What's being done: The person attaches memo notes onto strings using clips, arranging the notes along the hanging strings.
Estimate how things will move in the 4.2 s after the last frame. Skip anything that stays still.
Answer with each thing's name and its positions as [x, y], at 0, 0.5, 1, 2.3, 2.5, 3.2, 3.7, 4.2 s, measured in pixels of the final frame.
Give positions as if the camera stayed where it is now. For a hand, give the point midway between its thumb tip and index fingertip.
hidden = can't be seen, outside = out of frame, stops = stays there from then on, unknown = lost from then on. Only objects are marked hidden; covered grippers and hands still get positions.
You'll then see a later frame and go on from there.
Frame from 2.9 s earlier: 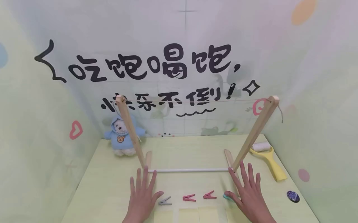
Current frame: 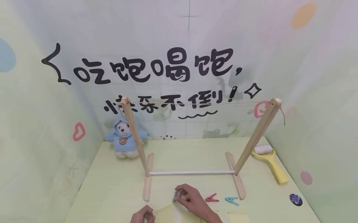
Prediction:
gray clip: [176, 196] [183, 168] [177, 123] [177, 99] [175, 100] [172, 103] stops
yellow memo note: [164, 214] [166, 183] [176, 137] [175, 115] [175, 114] [173, 116] [173, 114] [172, 112]
left hand: [155, 218] [157, 181] [167, 135] [166, 111] [165, 111] [164, 111] [165, 115] [172, 137]
right hand: [176, 196] [183, 169] [180, 122] [176, 93] [175, 94] [172, 99] [207, 137] [219, 192]

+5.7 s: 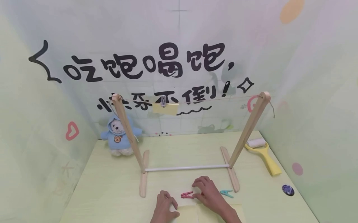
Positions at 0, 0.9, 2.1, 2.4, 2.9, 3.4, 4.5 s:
red clip: [187, 195] [188, 193] [201, 159] [201, 152] [204, 120] [201, 99] [192, 99]
yellow memo note: [188, 214] [187, 214] [186, 173] [185, 152] [190, 125] [193, 116] [193, 112]
left hand: [179, 213] [178, 214] [179, 169] [177, 149] [181, 123] [185, 113] [184, 109]
right hand: [193, 193] [191, 195] [204, 160] [206, 151] [209, 118] [205, 95] [192, 98]

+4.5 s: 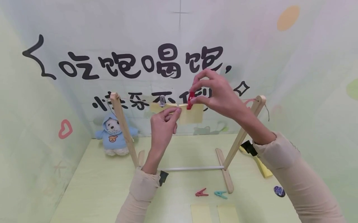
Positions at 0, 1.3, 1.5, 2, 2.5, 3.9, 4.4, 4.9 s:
left hand: [182, 110] [179, 121] [179, 141] [192, 198] [194, 205] [194, 213] [192, 212] [191, 212]
right hand: [191, 99] [247, 141] [250, 155] [244, 169] [229, 173] [206, 196] [206, 196] [207, 190]

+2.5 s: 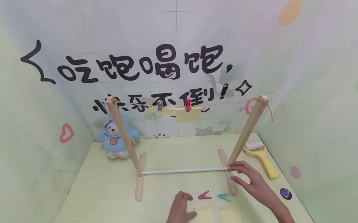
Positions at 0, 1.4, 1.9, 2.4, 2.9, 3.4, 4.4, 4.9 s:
red clip: [204, 196] [205, 196] [205, 196] [206, 192] [210, 187] [215, 175] [224, 108] [221, 98]
yellow memo note: [204, 216] [204, 216] [203, 215] [202, 215] [202, 214] [203, 196] [216, 124] [216, 117]
left hand: [196, 208] [196, 217] [194, 215] [194, 215] [194, 212] [197, 193] [206, 122] [206, 117]
right hand: [231, 176] [208, 199] [209, 199] [209, 193] [212, 187] [219, 176] [232, 107] [228, 96]

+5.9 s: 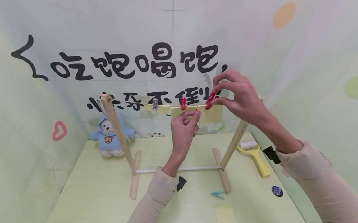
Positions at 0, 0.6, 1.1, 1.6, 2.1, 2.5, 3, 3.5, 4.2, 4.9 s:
teal clip: [218, 195] [218, 195] [218, 195] [218, 195] [218, 195] [218, 195] [221, 195] [222, 195] [223, 195] [228, 190]
left hand: [202, 113] [201, 114] [203, 115] [205, 148] [216, 204] [218, 205] [218, 207] [219, 213] [216, 212] [217, 209]
right hand: [213, 99] [212, 98] [231, 154] [235, 182] [239, 186] [232, 183] [222, 191] [223, 198] [225, 196] [231, 188]

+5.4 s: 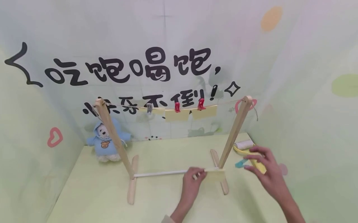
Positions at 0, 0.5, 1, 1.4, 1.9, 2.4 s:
teal clip: [242, 164] [245, 134] [241, 106] [236, 96] [234, 97] [233, 100]
yellow memo note: [215, 176] [220, 135] [226, 121] [227, 115] [228, 114] [229, 113]
left hand: [208, 174] [212, 131] [218, 117] [219, 113] [220, 111] [220, 109]
right hand: [245, 164] [254, 135] [249, 103] [244, 92] [240, 95] [238, 97]

